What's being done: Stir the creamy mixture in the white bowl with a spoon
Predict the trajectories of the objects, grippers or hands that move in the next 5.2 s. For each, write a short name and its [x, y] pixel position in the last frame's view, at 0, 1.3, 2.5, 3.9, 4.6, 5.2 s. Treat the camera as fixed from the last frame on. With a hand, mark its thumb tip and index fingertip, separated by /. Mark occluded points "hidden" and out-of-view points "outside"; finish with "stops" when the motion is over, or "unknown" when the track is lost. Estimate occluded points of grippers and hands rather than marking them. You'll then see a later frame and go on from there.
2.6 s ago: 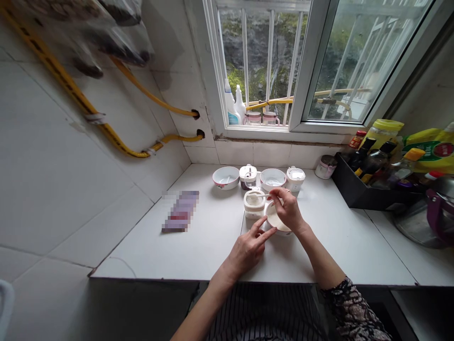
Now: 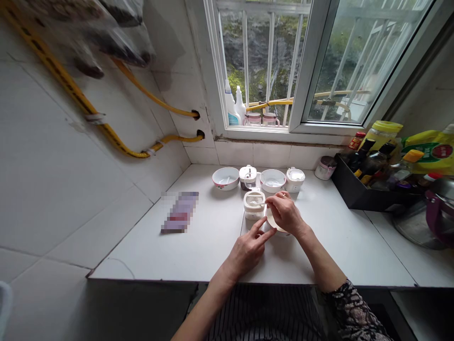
small white plastic spoon: [260, 204] [284, 208] [270, 198] [278, 200] [277, 196] [280, 210]
right hand: [270, 203]/[265, 207] [294, 201]/[290, 201] [283, 196]/[279, 198] [290, 195]/[288, 196] [288, 193]/[286, 194] [288, 204]/[284, 206]

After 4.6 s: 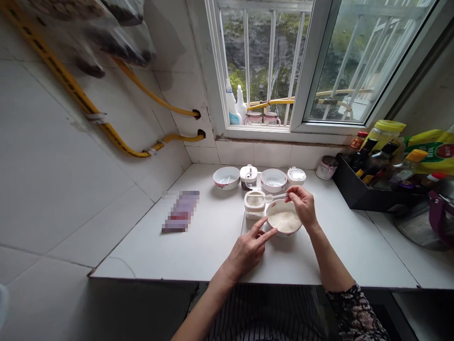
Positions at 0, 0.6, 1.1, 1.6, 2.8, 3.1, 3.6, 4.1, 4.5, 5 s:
small white plastic spoon: [277, 196] [281, 210] [282, 206] [280, 197] [284, 209] [285, 208] [269, 192] [284, 204] [281, 211] [283, 210]
right hand: [289, 193]/[287, 194] [289, 204]/[285, 205] [293, 200]/[290, 200] [292, 192]/[289, 193] [293, 202]/[289, 204] [295, 200]/[291, 201] [282, 191]/[280, 192] [294, 197]/[290, 199] [287, 205]/[283, 208] [291, 203]/[288, 206]

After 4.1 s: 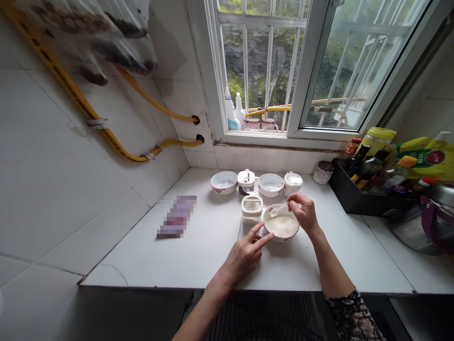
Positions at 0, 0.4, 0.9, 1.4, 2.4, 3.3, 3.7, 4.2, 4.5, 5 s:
small white plastic spoon: [281, 208] [277, 216] [280, 215] [279, 214] [267, 200] [280, 214] [279, 217] [282, 213] [277, 217] [282, 212]
right hand: [290, 201]/[286, 203] [284, 210]/[280, 213] [288, 207]/[285, 210] [289, 206]/[285, 208] [280, 199]/[276, 201] [290, 205]/[286, 207] [286, 209]/[282, 211] [292, 205]/[288, 207] [284, 211]/[281, 215] [292, 205]/[288, 206]

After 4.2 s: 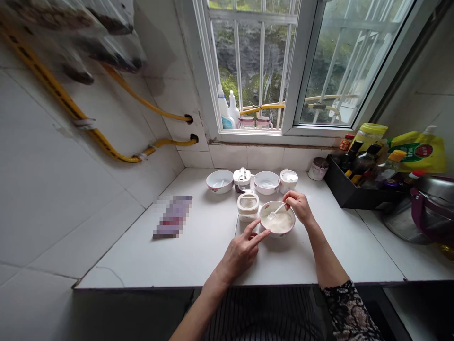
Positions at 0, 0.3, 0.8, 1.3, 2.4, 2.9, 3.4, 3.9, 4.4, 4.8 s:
small white plastic spoon: [278, 209] [274, 214] [278, 209] [267, 197] [274, 211] [277, 206] [261, 196] [279, 202] [275, 211] [277, 208]
right hand: [288, 201]/[284, 203] [280, 208]/[277, 212] [288, 201]/[284, 203] [278, 192]/[276, 193] [283, 204]/[279, 205] [288, 200]/[284, 201] [272, 195]/[270, 195] [289, 196]/[286, 198] [283, 203]/[280, 206] [288, 200]/[283, 202]

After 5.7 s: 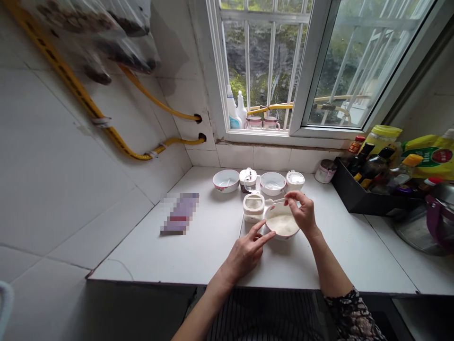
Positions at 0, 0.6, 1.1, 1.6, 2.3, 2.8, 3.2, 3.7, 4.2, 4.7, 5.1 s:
small white plastic spoon: [277, 200] [280, 212] [281, 208] [279, 204] [284, 204] [279, 212] [281, 211] [279, 213] [282, 205] [262, 204] [287, 207]
right hand: [287, 199]/[283, 199] [288, 206]/[283, 207] [292, 202]/[288, 203] [291, 199]/[288, 200] [293, 199]/[288, 200] [287, 206]/[283, 207] [292, 203]/[287, 204] [288, 206]/[284, 207] [293, 200]/[289, 200] [272, 205]/[267, 208] [295, 200]/[291, 203]

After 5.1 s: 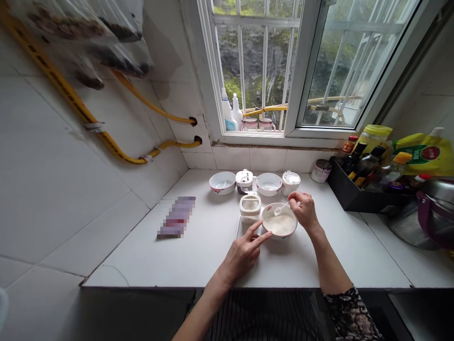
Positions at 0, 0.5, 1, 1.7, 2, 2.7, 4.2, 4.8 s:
small white plastic spoon: [284, 207] [276, 213] [279, 209] [258, 203] [274, 200] [280, 214] [271, 199] [279, 209]
right hand: [292, 200]/[288, 203] [283, 208]/[278, 209] [289, 203]/[285, 204] [268, 201]/[263, 205] [283, 197]/[279, 198] [288, 206]/[284, 208] [282, 196]/[280, 196] [288, 202]/[284, 205]

